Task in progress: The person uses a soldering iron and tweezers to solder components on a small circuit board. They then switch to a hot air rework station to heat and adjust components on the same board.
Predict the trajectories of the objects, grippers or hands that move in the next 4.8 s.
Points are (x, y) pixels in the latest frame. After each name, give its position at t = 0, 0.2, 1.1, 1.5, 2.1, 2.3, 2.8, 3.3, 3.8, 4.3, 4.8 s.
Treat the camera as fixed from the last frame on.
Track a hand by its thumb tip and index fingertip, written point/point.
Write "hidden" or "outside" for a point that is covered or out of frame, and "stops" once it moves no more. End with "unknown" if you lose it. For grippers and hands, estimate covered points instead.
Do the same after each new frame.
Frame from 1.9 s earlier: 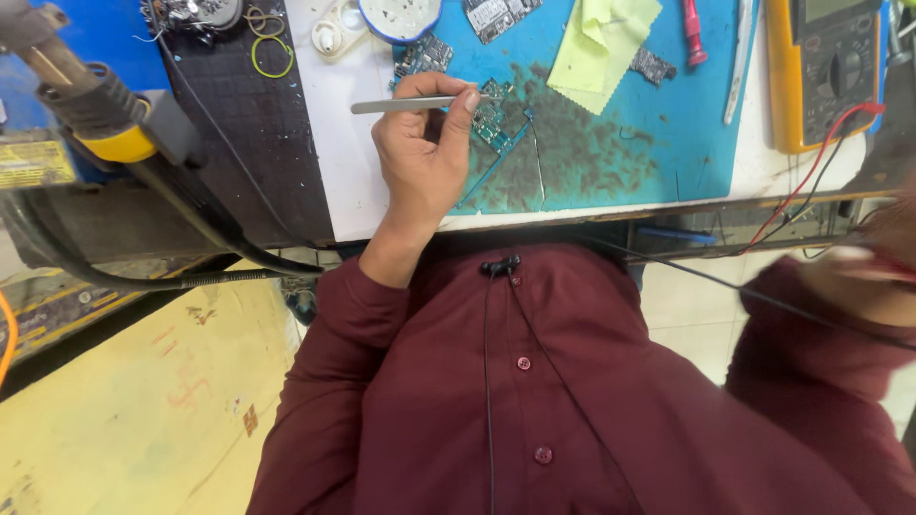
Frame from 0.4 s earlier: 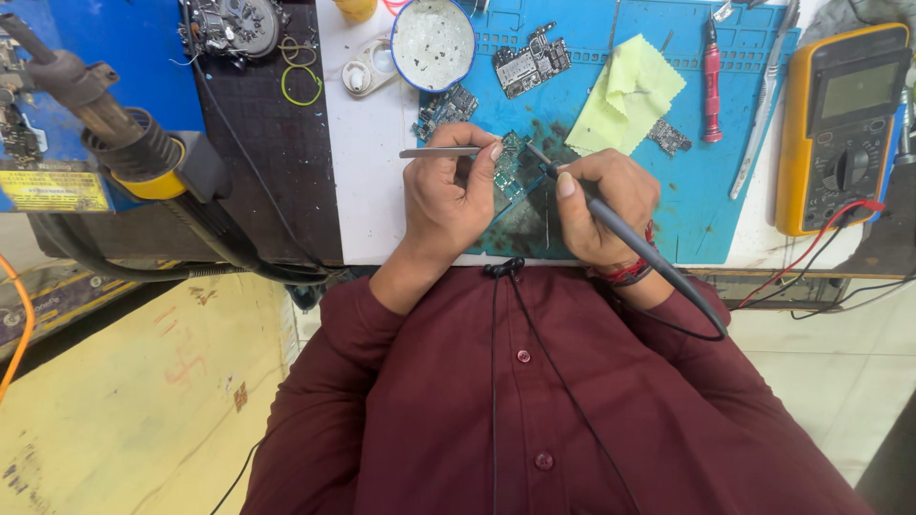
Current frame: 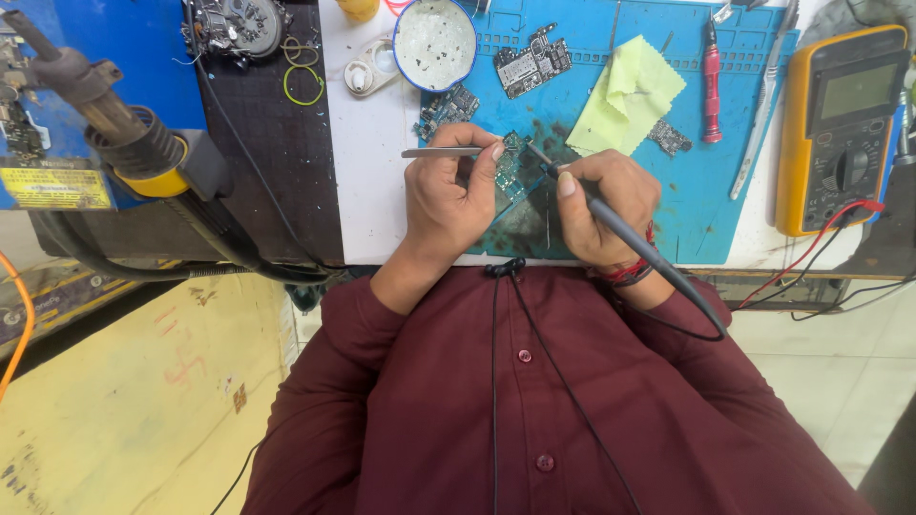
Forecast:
metal tweezers: (457, 150) (457, 150) (399, 99) (399, 99) (421, 126) (456, 136) (469, 138) (465, 133) stops
grey soldering iron: (613, 220) (613, 222) (614, 207) (613, 208) (614, 198) (624, 201) (618, 203) stops
left hand: (497, 144)/(490, 142) (498, 144)/(491, 142) (435, 80)/(428, 63) (435, 82)/(429, 66) (466, 115)/(462, 109) (497, 134)/(495, 127) (506, 142)/(504, 132) stops
right hand: (565, 171)/(572, 178) (563, 172)/(572, 179) (565, 161)/(571, 156) (561, 164)/(568, 156) (558, 161)/(576, 150) (575, 158)/(584, 164) (571, 161)/(580, 169) stops

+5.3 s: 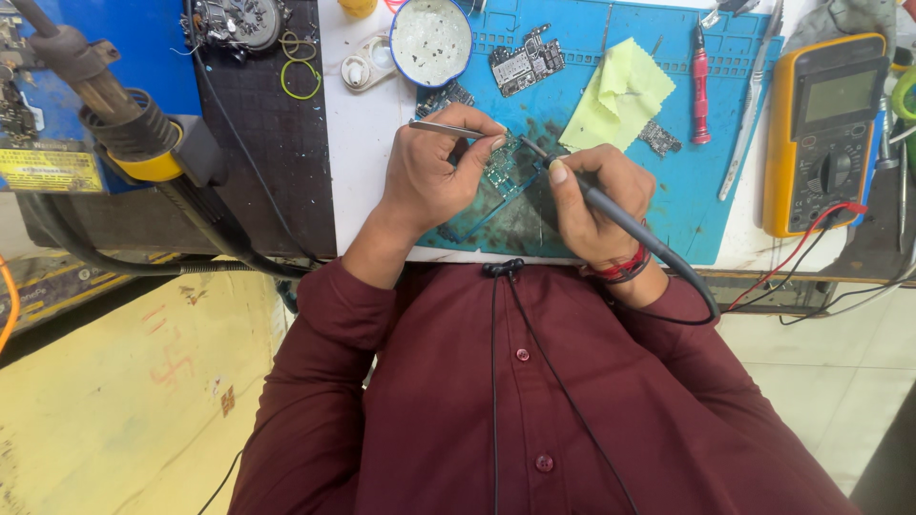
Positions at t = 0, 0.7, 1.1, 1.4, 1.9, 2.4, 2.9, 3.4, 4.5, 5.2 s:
grey soldering iron: (605, 206) (606, 208) (606, 208) (608, 207) (603, 212) (596, 213) (597, 213) (596, 211) (589, 217) (582, 228)
right hand: (557, 162)/(568, 168) (558, 163)/(569, 171) (556, 165)/(568, 173) (558, 164)/(568, 170) (554, 169)/(565, 173) (545, 172)/(555, 172) (545, 172)/(554, 172) (546, 171)/(554, 173) (540, 175)/(549, 174) (541, 196)/(553, 185)

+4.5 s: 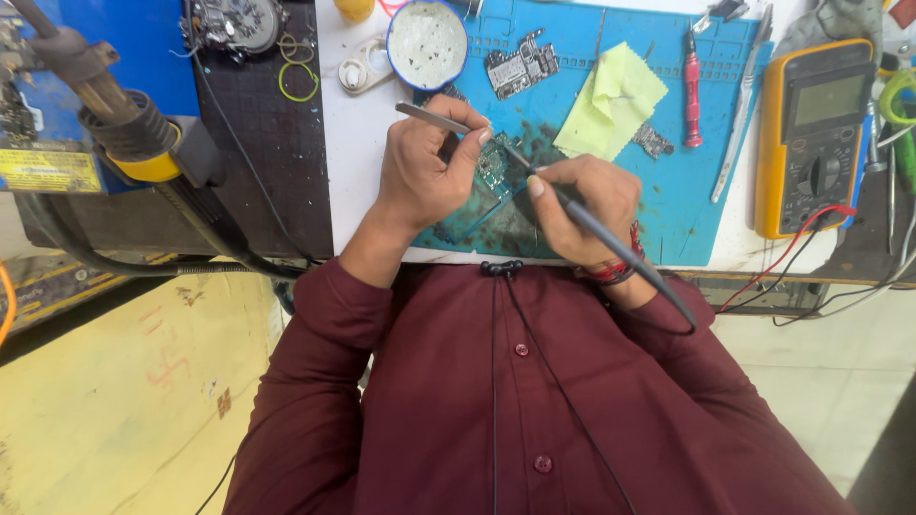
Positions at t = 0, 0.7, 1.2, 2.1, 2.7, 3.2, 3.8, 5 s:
right hand: (536, 177)/(544, 176) (537, 198)/(548, 187) stops

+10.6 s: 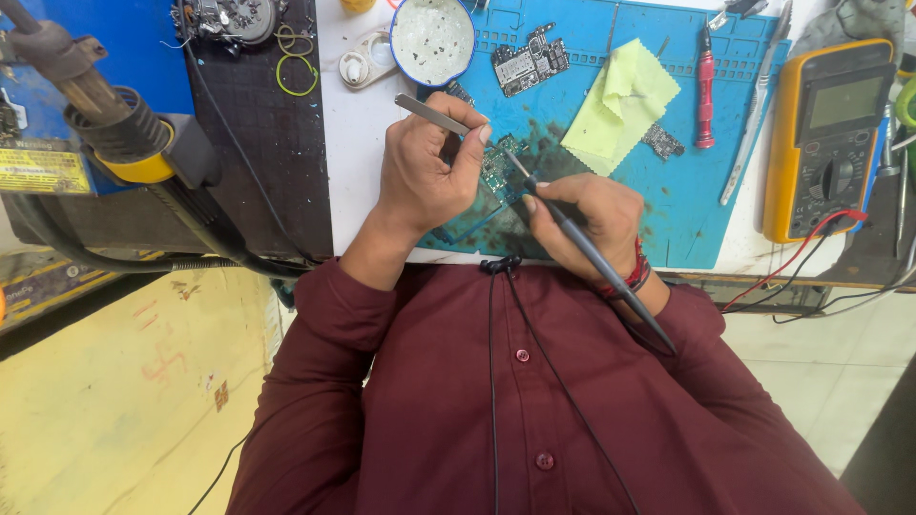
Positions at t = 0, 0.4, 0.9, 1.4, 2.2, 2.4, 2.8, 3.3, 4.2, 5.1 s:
metal tweezers: (444, 122) (444, 121) (443, 121) (444, 122) (444, 121) (444, 121) (444, 121) (434, 118) (445, 118) (423, 101)
grey soldering iron: (575, 233) (573, 232) (573, 231) (576, 229) (573, 228) (574, 228) (579, 226) (579, 241) (574, 239) (631, 263)
left hand: (485, 127)/(476, 127) (486, 129)/(477, 127) (485, 127)/(476, 127) (485, 127)/(476, 127) (486, 127)/(477, 127) (486, 127)/(477, 127) (486, 128)/(478, 128) (480, 121)/(471, 120) (486, 128)/(475, 120) (470, 101)/(453, 97)
right hand: (532, 201)/(546, 188) (532, 200)/(544, 187) (534, 196)/(546, 187) (535, 194)/(545, 182) (531, 195)/(541, 179) (531, 196)/(542, 180) (535, 192)/(549, 180) (538, 203)/(550, 196) (530, 204)/(542, 195) (596, 212)/(611, 213)

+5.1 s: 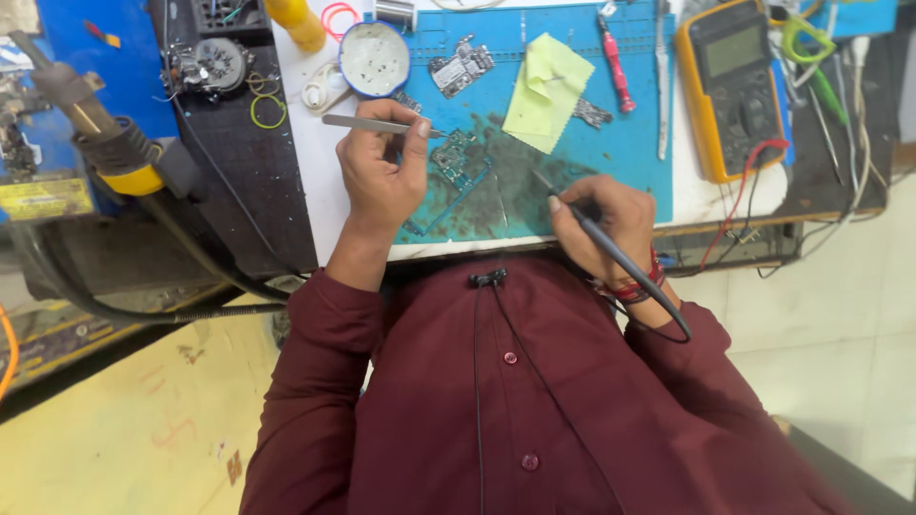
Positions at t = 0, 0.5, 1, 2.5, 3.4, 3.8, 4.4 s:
metal tweezers: (384, 126) (362, 166) (337, 272) (317, 295) (531, 227) (500, 234) (498, 259)
grey soldering iron: (601, 240) (500, 170) hidden hidden hidden hidden hidden
black and yellow hot air gun: (123, 159) (123, 159) (123, 159) (123, 159) (123, 159) (127, 155) (474, 205)
left hand: (425, 119)/(409, 118) (390, 156)/(382, 150) (342, 272)/(357, 264) (344, 271)/(340, 259) (236, 248)/(179, 244) (203, 234)/(180, 228) (429, 266)/(401, 243)
right hand: (558, 199)/(572, 198) (436, 154)/(439, 116) (229, 6)/outside (299, 78)/(244, 30) (494, 219)/(504, 212) (486, 242)/(474, 229) (474, 256)/(474, 259)

